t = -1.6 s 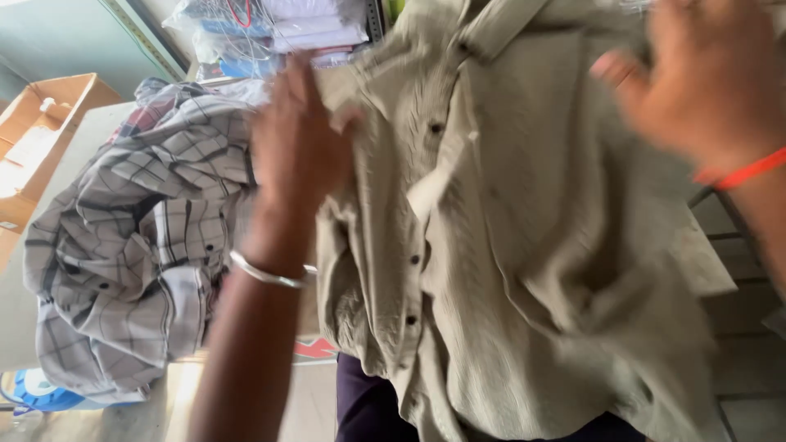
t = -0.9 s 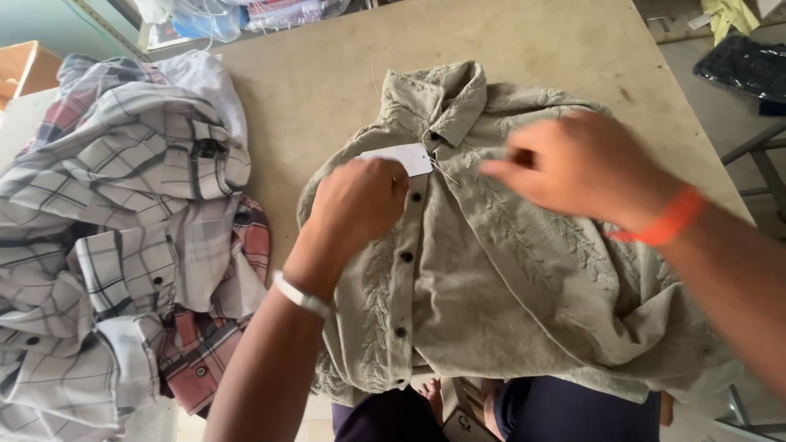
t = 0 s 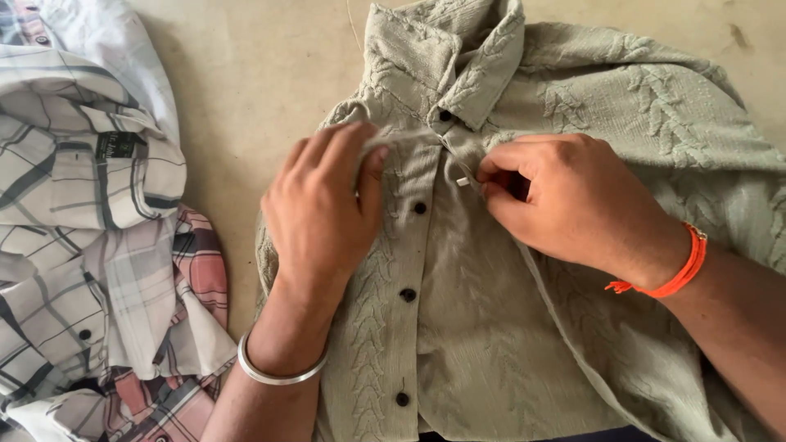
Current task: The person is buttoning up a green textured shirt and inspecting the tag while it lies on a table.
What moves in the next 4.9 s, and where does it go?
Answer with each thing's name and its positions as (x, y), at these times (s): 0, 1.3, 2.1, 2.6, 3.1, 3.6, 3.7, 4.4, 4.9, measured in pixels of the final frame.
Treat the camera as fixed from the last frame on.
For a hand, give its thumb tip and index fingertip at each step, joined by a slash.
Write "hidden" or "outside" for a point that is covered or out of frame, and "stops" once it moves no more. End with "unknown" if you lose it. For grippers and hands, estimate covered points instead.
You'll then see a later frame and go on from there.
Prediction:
green textured shirt: (504, 264) (498, 277) (492, 270) (484, 268) stops
white paper shirt tag: (391, 139) (425, 155) (393, 169) stops
left hand: (376, 148)/(369, 131) (416, 205)/(411, 209) (424, 215)/(428, 209) (421, 212)/(424, 202) (426, 215)/(431, 204) (429, 220)/(434, 209) (428, 220)/(431, 207) stops
right hand: (493, 195)/(490, 180) (461, 196)/(466, 187) (462, 203)/(457, 207) (466, 188)/(461, 184) (457, 201)/(450, 203) (468, 207)/(447, 200) (464, 204)/(448, 197) (468, 196)/(461, 197) (453, 193)/(457, 206)

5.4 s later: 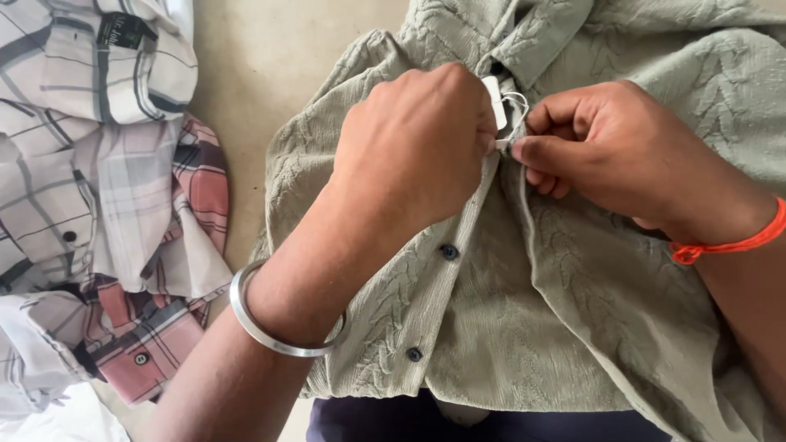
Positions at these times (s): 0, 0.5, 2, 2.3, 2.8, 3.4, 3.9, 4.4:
white paper shirt tag: (493, 101) (429, 93) stops
left hand: (464, 133)/(476, 139) (485, 157)/(485, 147) (489, 156)/(498, 140) (480, 153)/(491, 134) (477, 150)/(479, 136) (471, 160)/(473, 148) (472, 140)/(487, 134) (485, 152)/(503, 142)
right hand: (517, 144)/(526, 170) (515, 150)/(507, 157) (515, 168)/(503, 160) (518, 167)/(505, 155) (513, 165)/(510, 137) (522, 159)/(517, 137) (510, 170)/(514, 137) (525, 159)/(538, 153)

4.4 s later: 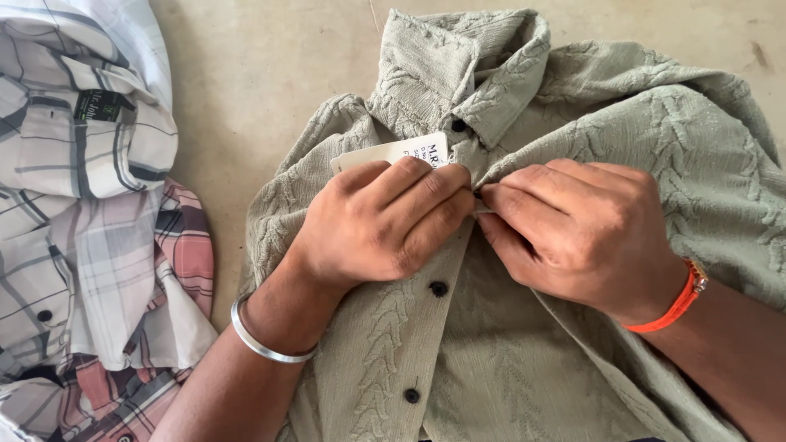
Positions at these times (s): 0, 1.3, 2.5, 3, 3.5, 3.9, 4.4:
green textured shirt: (497, 276) (505, 272) (510, 278) (517, 265) (533, 262) (498, 278) (486, 250)
white paper shirt tag: (395, 153) (395, 153) (395, 153) (426, 140) (446, 84) (383, 90) (383, 90)
left hand: (448, 200)/(462, 191) (469, 217)/(468, 203) (434, 188)/(448, 136) (426, 142)/(408, 74) (447, 102)/(420, 53) (444, 201)/(441, 188) (443, 188)/(438, 184)
right hand: (486, 205)/(496, 200) (501, 206)/(503, 191) (550, 172)/(541, 133) (504, 160)/(528, 47) (561, 88)/(585, 102) (484, 203)/(523, 189) (487, 186)/(500, 170)

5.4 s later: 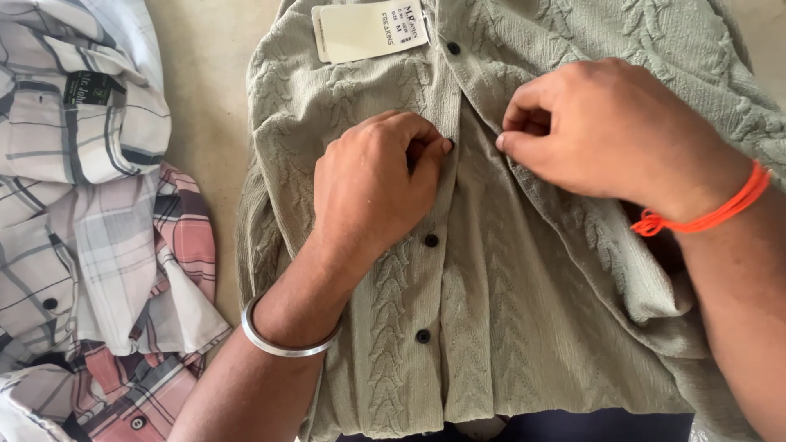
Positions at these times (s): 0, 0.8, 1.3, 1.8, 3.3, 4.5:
green textured shirt: (497, 209) (497, 214) (495, 215) (494, 216) (487, 229) (501, 223)
left hand: (444, 143)/(432, 146) (446, 132)/(438, 139) (442, 134)/(440, 142) (443, 130)/(439, 140) (444, 135)/(445, 132) (447, 123)/(450, 138)
right hand: (514, 139)/(522, 130) (499, 131)/(488, 126) (494, 128)/(482, 132) (485, 133)/(476, 131) (476, 168)/(475, 150) (481, 135)/(481, 116)

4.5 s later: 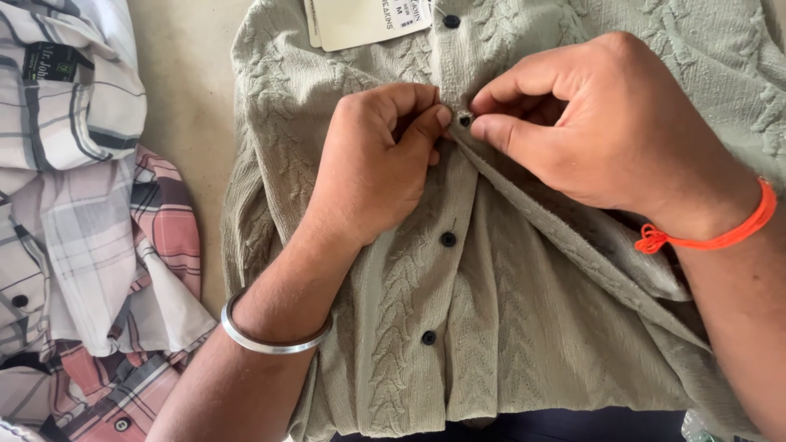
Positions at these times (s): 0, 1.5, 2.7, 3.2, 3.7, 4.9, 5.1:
left hand: (448, 110)/(451, 125) (473, 132)/(472, 110) (475, 132)/(459, 123) (467, 128)/(459, 118) (464, 121)/(458, 114) (473, 130)/(494, 82) (477, 132)/(492, 94)
right hand: (484, 123)/(485, 102) (498, 126)/(502, 96) (505, 117)/(501, 108) (503, 126)/(502, 106) (506, 124)/(501, 112) (498, 141)/(508, 126) (488, 154)/(509, 137)

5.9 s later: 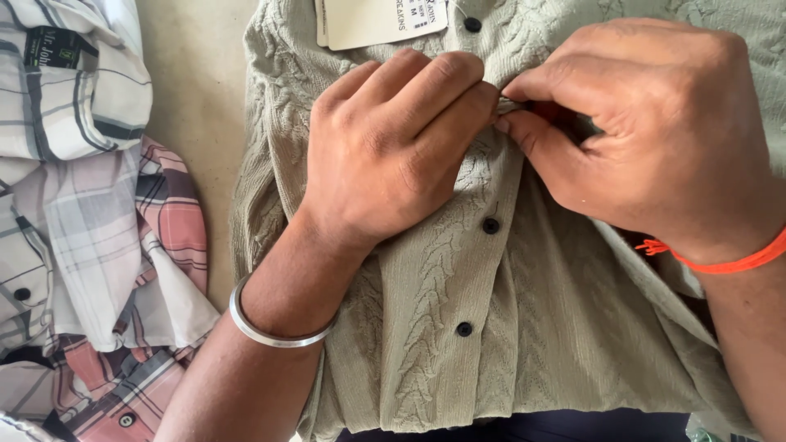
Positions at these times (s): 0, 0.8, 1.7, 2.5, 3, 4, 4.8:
green textured shirt: (516, 215) (515, 213) (509, 222) (505, 222) (511, 214) (508, 149) (563, 218)
left hand: (466, 122)/(478, 95) (494, 114)/(494, 66) (489, 112)/(486, 111) (484, 117)/(501, 73) (467, 102)/(465, 54) outside (391, 420)/(430, 371)
right hand: (519, 110)/(528, 102) (555, 82)/(562, 92) (536, 102)/(563, 121) (560, 100)/(544, 107) (540, 88)/(537, 69) outside outside

